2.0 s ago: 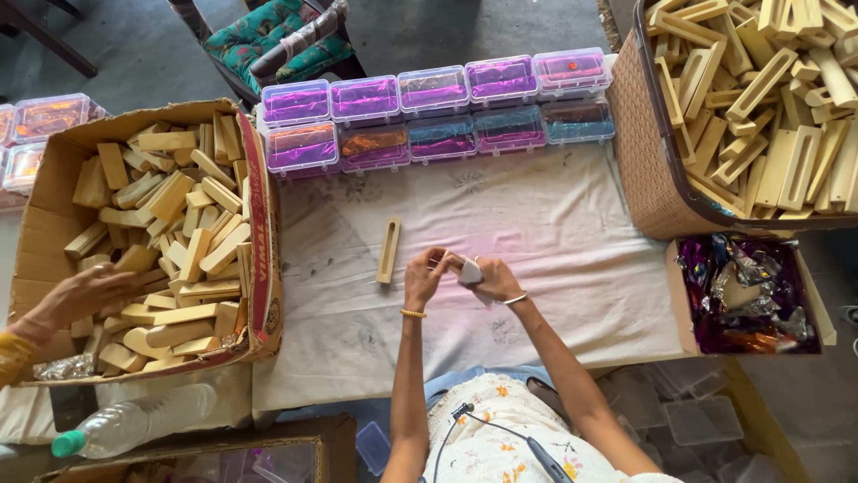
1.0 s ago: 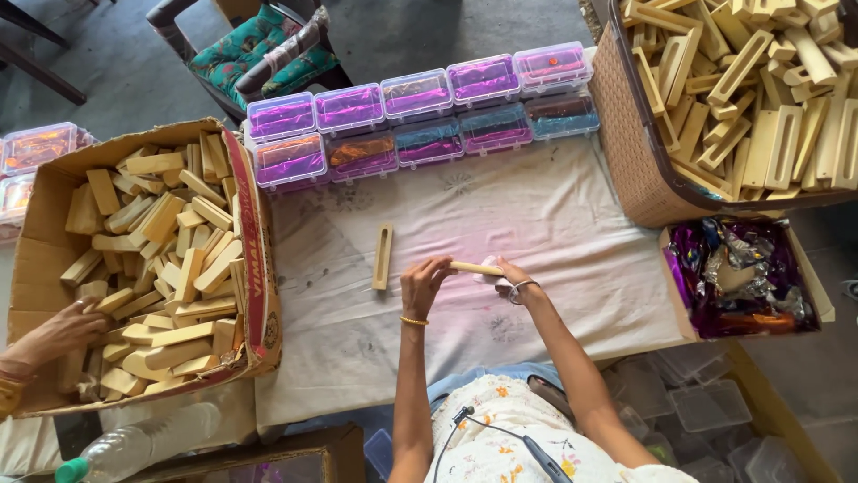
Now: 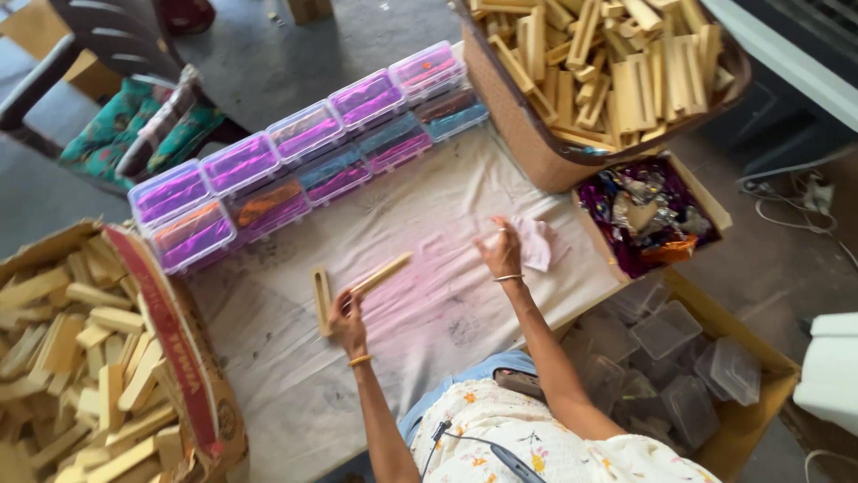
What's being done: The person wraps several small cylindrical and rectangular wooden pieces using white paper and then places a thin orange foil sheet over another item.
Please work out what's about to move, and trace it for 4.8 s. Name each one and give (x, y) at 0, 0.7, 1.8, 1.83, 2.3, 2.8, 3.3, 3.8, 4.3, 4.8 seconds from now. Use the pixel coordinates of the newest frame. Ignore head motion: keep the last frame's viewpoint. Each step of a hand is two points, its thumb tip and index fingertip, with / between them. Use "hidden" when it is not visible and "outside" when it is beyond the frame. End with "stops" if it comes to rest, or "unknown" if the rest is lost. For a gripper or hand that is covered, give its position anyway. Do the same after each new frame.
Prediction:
flat wooden case half: (379, 275) (402, 274) (375, 303) (375, 303) (380, 290) (401, 228) (341, 303) stops
slotted wooden case half: (323, 301) (324, 290) (384, 306) (383, 306) (387, 293) (404, 233) (343, 308) stops
brown wedge-shaped weight: (641, 215) (641, 215) (641, 215) (641, 215) (641, 215) (641, 215) (641, 215) (641, 215) (502, 211) (518, 194)
left hand: (355, 292)/(350, 286) (341, 316)/(317, 305) (382, 312)/(366, 291) (382, 312)/(366, 291) (382, 311)/(362, 291) (379, 308)/(362, 292) (353, 301)/(342, 293) (385, 315)/(381, 308) (472, 230)/(453, 239) (461, 226)/(458, 227)
right hand: (481, 234)/(501, 214) (427, 267)/(419, 285) (407, 307)/(404, 290) (407, 307)/(404, 289) (417, 287)/(410, 276) (431, 234)/(427, 218) (468, 254)/(468, 246) (504, 232)/(504, 227) (479, 223)/(505, 198) (493, 211)/(518, 187)

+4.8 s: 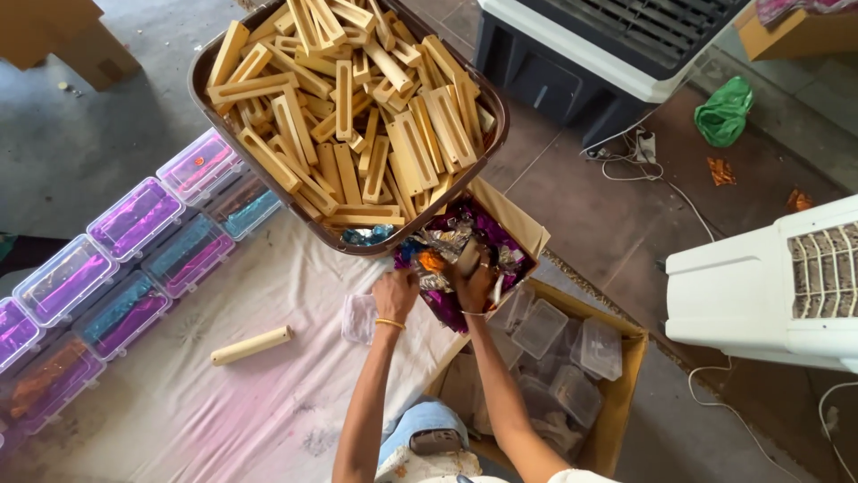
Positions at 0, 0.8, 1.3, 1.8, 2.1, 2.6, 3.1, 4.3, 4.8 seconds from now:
orange and silver foil sheet: (430, 267) (303, 353) (327, 336) (349, 340) (355, 337) (353, 327) (354, 347) (358, 355) (362, 353)
brown wedge-shaped weight: (466, 259) (506, 275) (628, 358) stops
left hand: (415, 274)/(413, 274) (312, 316)/(313, 314) (305, 322)/(317, 307) (316, 323)/(341, 309) (294, 332)/(294, 321) (323, 332)/(308, 319) (285, 341)/(286, 338) (304, 330)/(303, 346) (310, 329)/(297, 333)
right hand: (452, 263)/(480, 243) (495, 270)/(523, 261) (331, 413)/(334, 355) (367, 344)/(362, 336) (391, 319)/(385, 318) (393, 309)/(393, 306) (396, 315)/(395, 313) (398, 314)/(402, 320) (393, 320)/(398, 320)

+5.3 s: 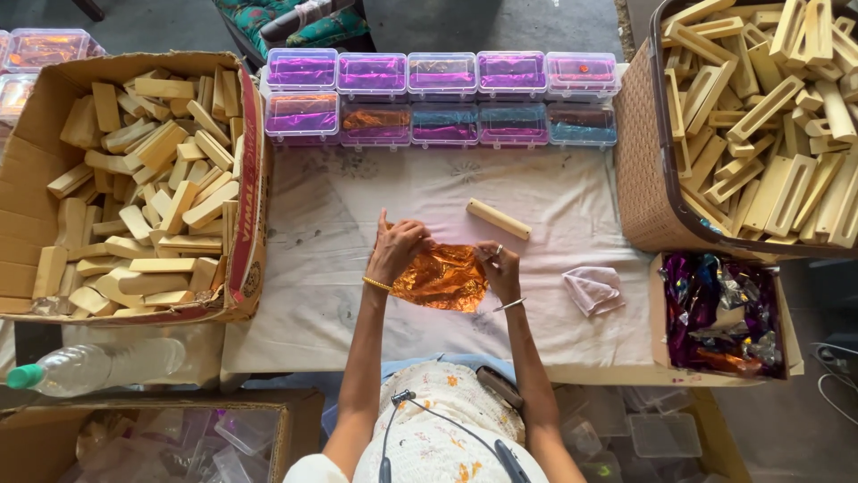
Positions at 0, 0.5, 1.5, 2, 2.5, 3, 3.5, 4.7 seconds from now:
orange and silver foil sheet: (438, 275) (439, 275) (453, 263) (441, 269) (379, 257) (396, 255) (430, 249) (429, 254)
left hand: (435, 242)/(430, 228) (437, 236)/(425, 236) (431, 233)/(422, 235) (408, 229)/(410, 225) (419, 220)/(414, 208) (383, 239)/(392, 229) (373, 246)/(390, 247) (431, 292)/(419, 286)
right hand: (474, 249)/(474, 248) (485, 240)/(483, 244) (487, 236)/(482, 241) (481, 244)/(479, 243) (447, 251)/(429, 256) (446, 252)/(443, 250) (467, 243)/(478, 244) (456, 249)/(467, 249)

